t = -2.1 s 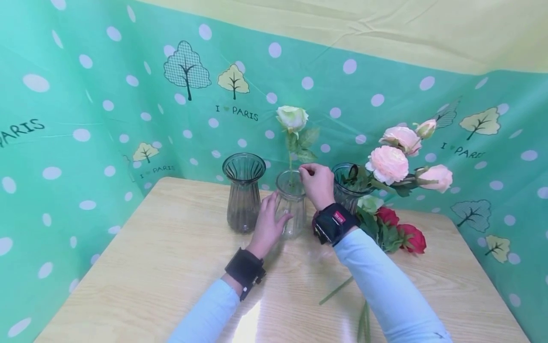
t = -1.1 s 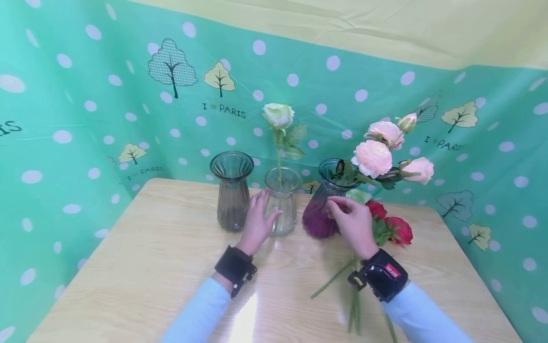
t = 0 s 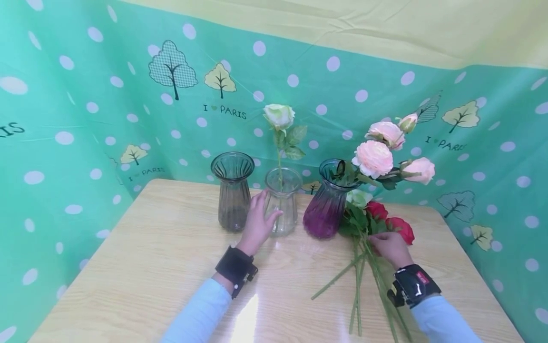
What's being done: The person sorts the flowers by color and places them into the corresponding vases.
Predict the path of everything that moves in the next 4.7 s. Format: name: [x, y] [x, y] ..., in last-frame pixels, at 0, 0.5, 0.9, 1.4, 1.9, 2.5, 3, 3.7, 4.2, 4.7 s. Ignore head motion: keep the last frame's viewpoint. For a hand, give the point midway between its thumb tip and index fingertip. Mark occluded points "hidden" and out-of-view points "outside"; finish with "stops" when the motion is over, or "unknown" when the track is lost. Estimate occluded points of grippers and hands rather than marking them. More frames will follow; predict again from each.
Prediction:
white rose with long stem: [366, 242] [366, 242] [365, 241] [365, 238] [375, 231] [383, 228] [381, 227] [372, 233] [367, 239] [364, 238]
right hand: [369, 241] [369, 241] [362, 239] [361, 237] [378, 230] [386, 222] [382, 226] [377, 225] [372, 238] [366, 236]

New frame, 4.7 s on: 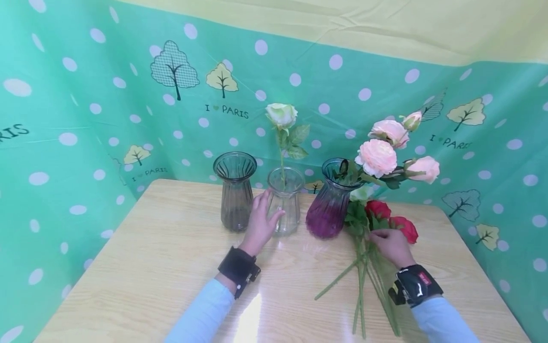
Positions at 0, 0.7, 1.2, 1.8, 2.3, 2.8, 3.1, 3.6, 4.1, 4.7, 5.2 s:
white rose with long stem: [367, 238] [387, 227] [401, 227] [415, 219] [421, 200] [410, 190] [402, 182] [383, 165] [364, 166] [343, 162] [328, 161]
right hand: [370, 236] [388, 227] [400, 223] [414, 217] [418, 199] [397, 186] [386, 180] [366, 164] [348, 166] [328, 166] [315, 166]

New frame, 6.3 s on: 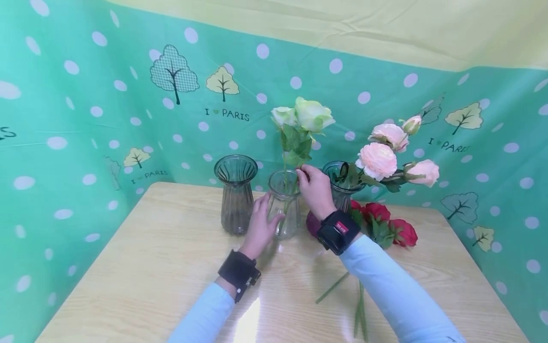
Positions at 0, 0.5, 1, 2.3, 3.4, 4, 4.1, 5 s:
white rose with long stem: [377, 265] [377, 265] [377, 265] [377, 265] [366, 243] [380, 240] [383, 236] [420, 231]
right hand: [295, 170] [290, 166] [291, 170] [370, 226] [357, 238] [380, 225] [384, 224] [423, 218]

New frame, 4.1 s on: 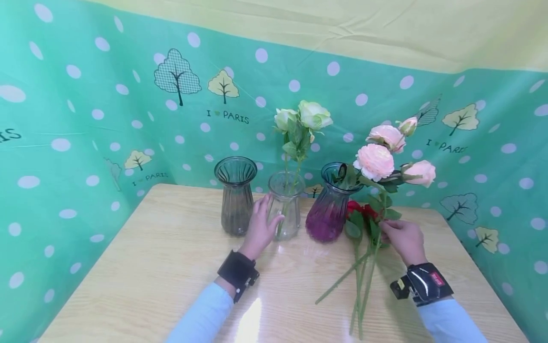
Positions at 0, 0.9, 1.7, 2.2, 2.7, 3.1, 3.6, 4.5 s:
white rose with long stem: [379, 234] [414, 229] [411, 220] [409, 206] [401, 196] [392, 184] [371, 173] [330, 164]
right hand: [382, 224] [420, 218] [405, 219] [403, 204] [390, 195] [375, 185] [355, 174] [313, 170]

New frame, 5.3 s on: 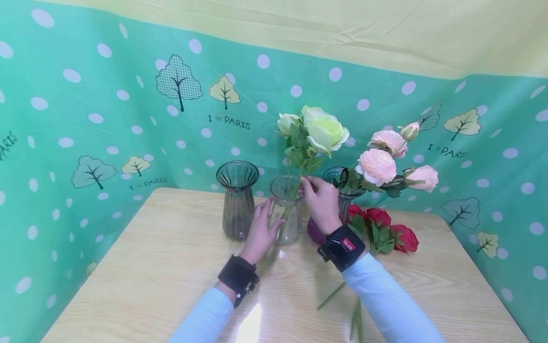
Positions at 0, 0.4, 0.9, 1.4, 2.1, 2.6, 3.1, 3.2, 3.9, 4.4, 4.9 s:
red rose with long stem: [380, 250] [380, 250] [380, 250] [380, 250] [380, 250] [380, 250] [383, 272] [382, 274] [381, 273] [390, 275] hidden
right hand: [299, 178] [296, 172] [297, 172] [303, 187] [370, 228] [388, 252] [376, 257] [376, 258] [377, 254] [381, 249] [380, 239]

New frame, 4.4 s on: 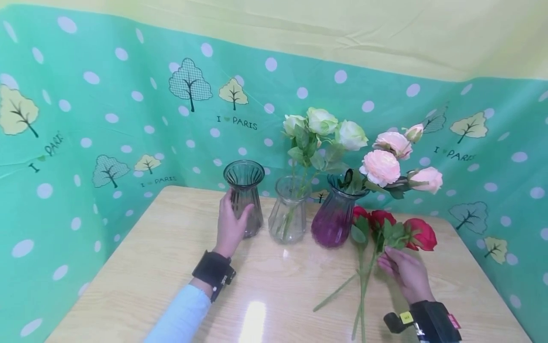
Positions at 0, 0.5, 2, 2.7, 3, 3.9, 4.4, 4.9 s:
red rose with long stem: [378, 254] [377, 240] [328, 169] [305, 155] [289, 154] [245, 157] [239, 159] [245, 159]
right hand: [385, 250] [383, 238] [327, 164] [298, 154] [283, 153] [240, 161] [236, 170] [239, 168]

